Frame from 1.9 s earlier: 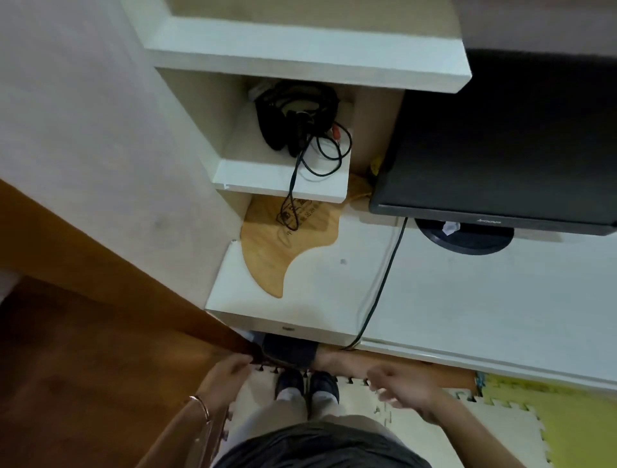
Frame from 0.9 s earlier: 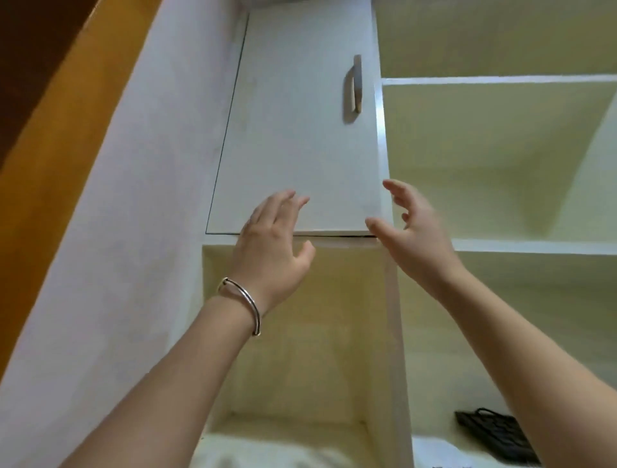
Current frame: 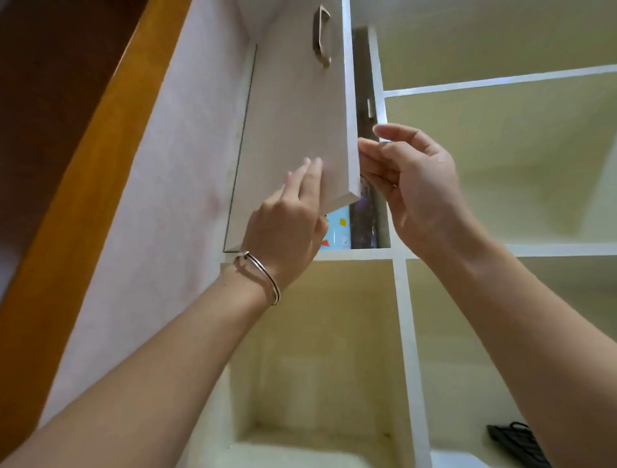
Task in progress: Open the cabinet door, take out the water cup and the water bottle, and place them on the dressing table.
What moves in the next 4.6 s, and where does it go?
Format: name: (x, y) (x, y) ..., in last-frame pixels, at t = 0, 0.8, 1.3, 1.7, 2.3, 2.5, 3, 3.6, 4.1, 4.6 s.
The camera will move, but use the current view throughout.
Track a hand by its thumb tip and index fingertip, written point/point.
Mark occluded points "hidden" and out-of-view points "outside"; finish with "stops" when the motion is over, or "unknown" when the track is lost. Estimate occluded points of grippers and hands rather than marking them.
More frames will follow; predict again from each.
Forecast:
white cabinet door, left-hinged: (294, 116) (192, 99) (195, 125) (195, 125) (195, 125) (195, 125) (195, 125) (195, 125) (195, 125) hidden
blue cartoon water cup: (336, 230) (336, 230) (336, 230) (332, 210) (321, 200) (307, 182) (291, 175) (287, 153) (361, 224) hidden
clear plastic water bottle: (363, 212) (363, 212) (363, 212) (363, 212) (363, 212) (352, 211) (353, 209) (344, 165) (474, 223) hidden
left hand: (306, 229)/(313, 171) (165, 167)/(109, 102) (275, 178)/(282, 158) (342, 214)/(310, 195) (346, 213)/(328, 206) (338, 190)/(309, 178) (317, 181)/(282, 167) (321, 157)/(277, 146) (417, 244)/(362, 207) unknown
right hand: (376, 150)/(375, 130) (195, 243)/(191, 182) (238, 257)/(233, 272) (385, 207)/(369, 198) (362, 198)/(358, 189) (352, 201)/(357, 184) (347, 216)/(371, 190) (317, 166)/(340, 161) (433, 227)/(463, 208) unknown

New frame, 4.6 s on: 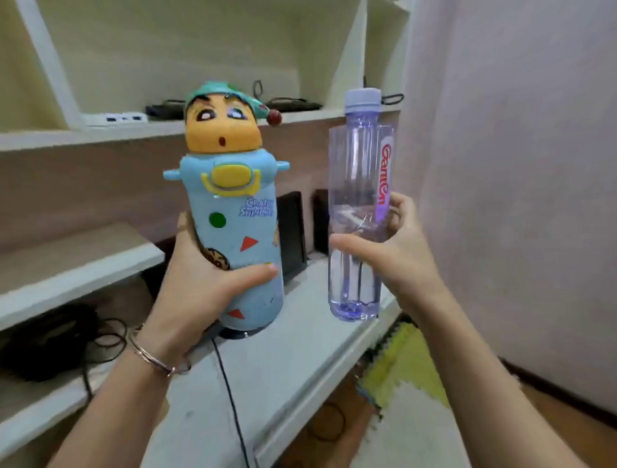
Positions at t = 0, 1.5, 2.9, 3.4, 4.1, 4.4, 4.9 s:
blue cartoon water cup: (234, 212) outside hidden hidden hidden hidden hidden
left hand: (281, 275)/(238, 211) outside unknown

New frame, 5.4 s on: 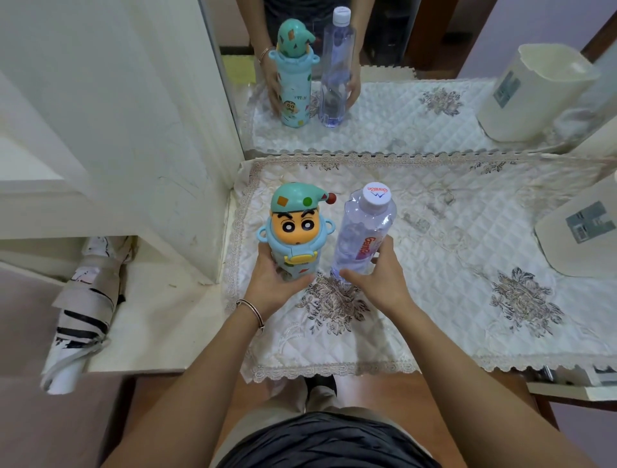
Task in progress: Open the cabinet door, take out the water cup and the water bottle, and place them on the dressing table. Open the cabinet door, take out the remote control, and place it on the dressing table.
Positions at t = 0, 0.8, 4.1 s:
left hand: (310, 277)/(292, 239) (281, 407)/(287, 402) unknown
right hand: (341, 268)/(362, 234) (404, 463)/(411, 452) unknown

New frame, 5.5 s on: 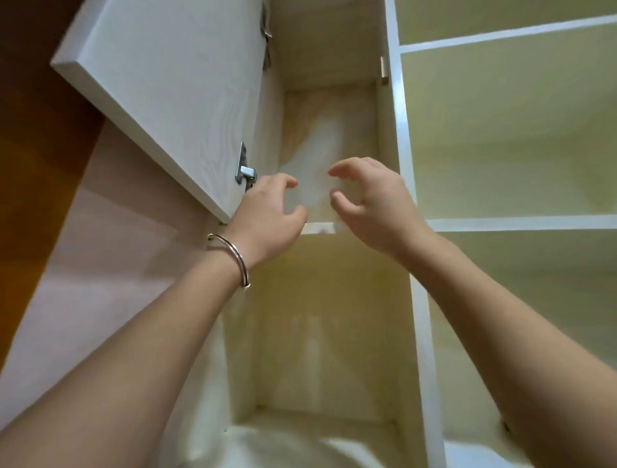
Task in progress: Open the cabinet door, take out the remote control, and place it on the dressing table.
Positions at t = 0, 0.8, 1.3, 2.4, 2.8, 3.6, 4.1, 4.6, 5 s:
large black remote control: hidden (325, 219) (351, 195) hidden hidden hidden hidden hidden hidden
left hand: (301, 202)/(297, 176) (266, 213)/(261, 223) (265, 227)/(257, 234) unknown
right hand: (332, 188)/(326, 169) (306, 229)/(313, 228) (334, 187)/(340, 180) unknown

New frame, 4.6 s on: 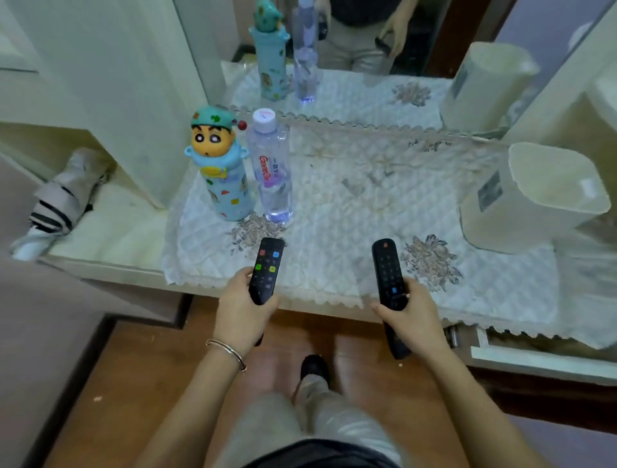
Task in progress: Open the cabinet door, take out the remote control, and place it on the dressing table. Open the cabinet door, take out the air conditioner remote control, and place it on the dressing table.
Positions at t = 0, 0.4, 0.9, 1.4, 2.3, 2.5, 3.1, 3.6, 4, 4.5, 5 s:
small black remote with colored buttons: (263, 287) (319, 230) (317, 216) (317, 216) (316, 217) (316, 217) hidden hidden hidden hidden hidden
large black remote control: (391, 297) (388, 255) (358, 234) (351, 230) (344, 223) (344, 223) hidden hidden hidden hidden hidden
left hand: (279, 290)/(260, 265) (333, 230)/(317, 219) (328, 216)/(307, 195) (324, 231)/(309, 210) (378, 262)/(389, 253) (433, 361)/(447, 349) outside outside outside outside unknown
right hand: (372, 303)/(385, 291) (367, 251)/(385, 253) (339, 221)/(365, 220) (338, 217)/(360, 215) (425, 314)/(431, 313) outside outside outside outside outside outside

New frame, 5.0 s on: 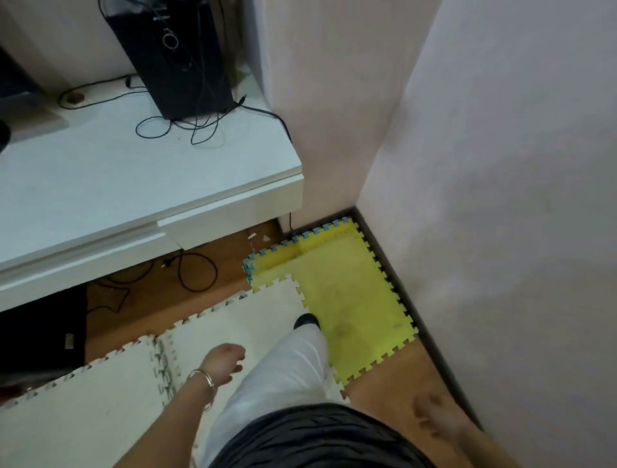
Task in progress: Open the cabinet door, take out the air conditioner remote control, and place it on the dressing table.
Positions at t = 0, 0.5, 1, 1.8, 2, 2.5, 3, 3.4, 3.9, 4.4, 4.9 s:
left hand: (248, 347)/(250, 349) (248, 322)/(251, 326) (284, 306)/(287, 313) outside unknown
right hand: (419, 390)/(416, 402) (408, 271)/(407, 272) (389, 204)/(392, 201) outside unknown

